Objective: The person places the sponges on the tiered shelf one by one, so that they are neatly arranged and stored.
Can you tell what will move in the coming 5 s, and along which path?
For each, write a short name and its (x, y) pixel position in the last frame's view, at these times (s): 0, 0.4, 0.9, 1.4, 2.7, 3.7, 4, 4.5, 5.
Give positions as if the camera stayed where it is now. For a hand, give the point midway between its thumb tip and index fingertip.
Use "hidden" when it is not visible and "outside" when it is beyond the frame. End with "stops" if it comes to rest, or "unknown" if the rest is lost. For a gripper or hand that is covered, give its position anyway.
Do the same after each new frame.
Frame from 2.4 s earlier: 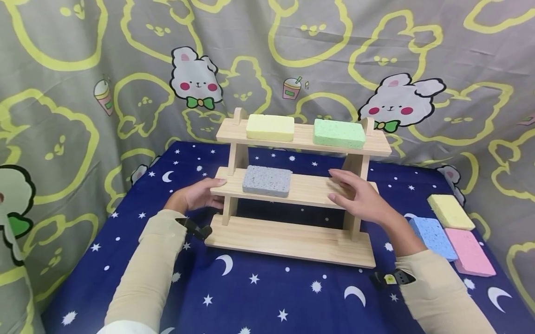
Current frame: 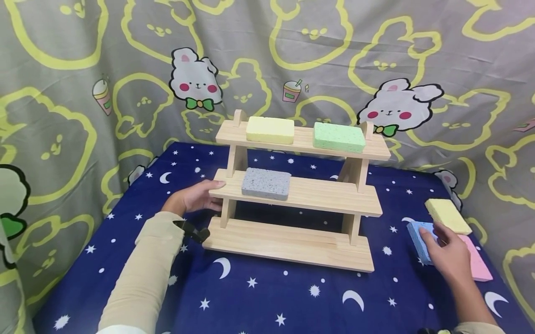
blue sponge: (426, 241) (429, 242) (428, 240) (427, 238) (421, 228) (409, 206) (392, 202) (358, 202) (353, 200)
right hand: (433, 228) (445, 238) (437, 241) (434, 245) (429, 236) (418, 211) (400, 207) (366, 207) (356, 205)

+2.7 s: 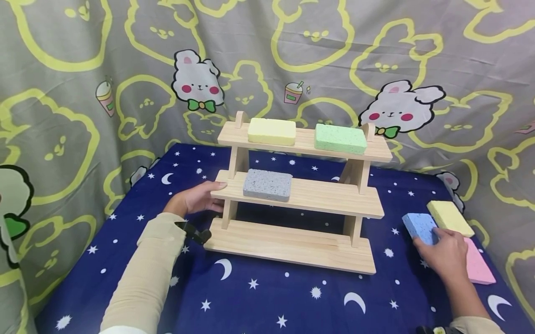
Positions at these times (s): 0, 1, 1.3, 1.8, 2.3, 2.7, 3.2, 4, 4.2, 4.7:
blue sponge: (423, 230) (410, 208) (394, 204) (359, 203) (355, 201) (337, 198) (330, 194) stops
right hand: (431, 237) (420, 213) (401, 208) (367, 208) (358, 207) (342, 204) (332, 201) (334, 201) (334, 201) (349, 200)

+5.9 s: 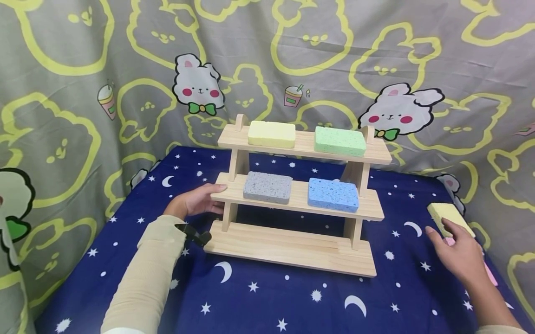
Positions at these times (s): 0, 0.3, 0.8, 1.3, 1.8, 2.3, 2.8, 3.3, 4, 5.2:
pink sponge: (486, 271) (486, 271) (466, 259) (464, 258) (459, 258) (442, 248) (424, 244) (406, 247) (389, 253) (313, 250)
right hand: (441, 224) (472, 239) (481, 262) (475, 270) (471, 269) (454, 255) (436, 250) (416, 253) (396, 260) (318, 255)

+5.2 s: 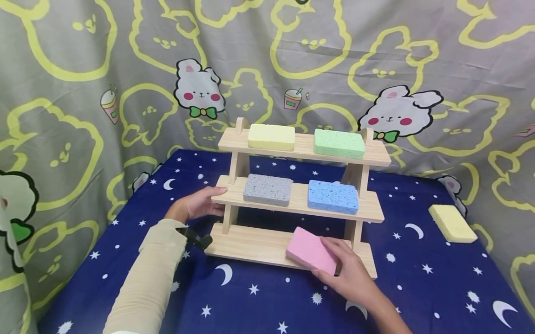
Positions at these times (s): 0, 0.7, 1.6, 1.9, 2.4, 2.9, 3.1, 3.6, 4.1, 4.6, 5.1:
pink sponge: (313, 251) (277, 245) (261, 242) stops
right hand: (318, 256) (281, 249) (265, 245) (263, 244) (264, 245) (276, 245) (282, 245) (292, 244) (313, 242) (347, 237) (380, 234)

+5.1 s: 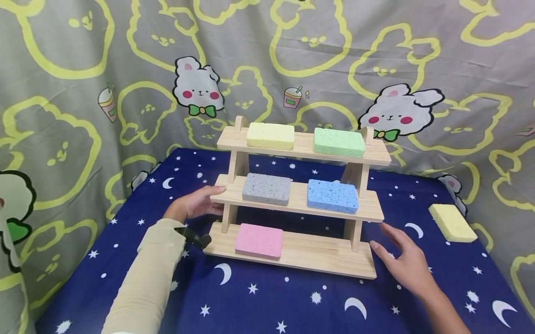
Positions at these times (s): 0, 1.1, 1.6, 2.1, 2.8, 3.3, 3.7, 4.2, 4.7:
yellow sponge: (452, 223) (452, 223) (452, 222) (452, 222) (452, 221) (450, 223) (444, 227) (435, 230) (427, 234)
right hand: (379, 234) (452, 232) (467, 231) (463, 237) (463, 238) (462, 240) (457, 242) (453, 244) (447, 247)

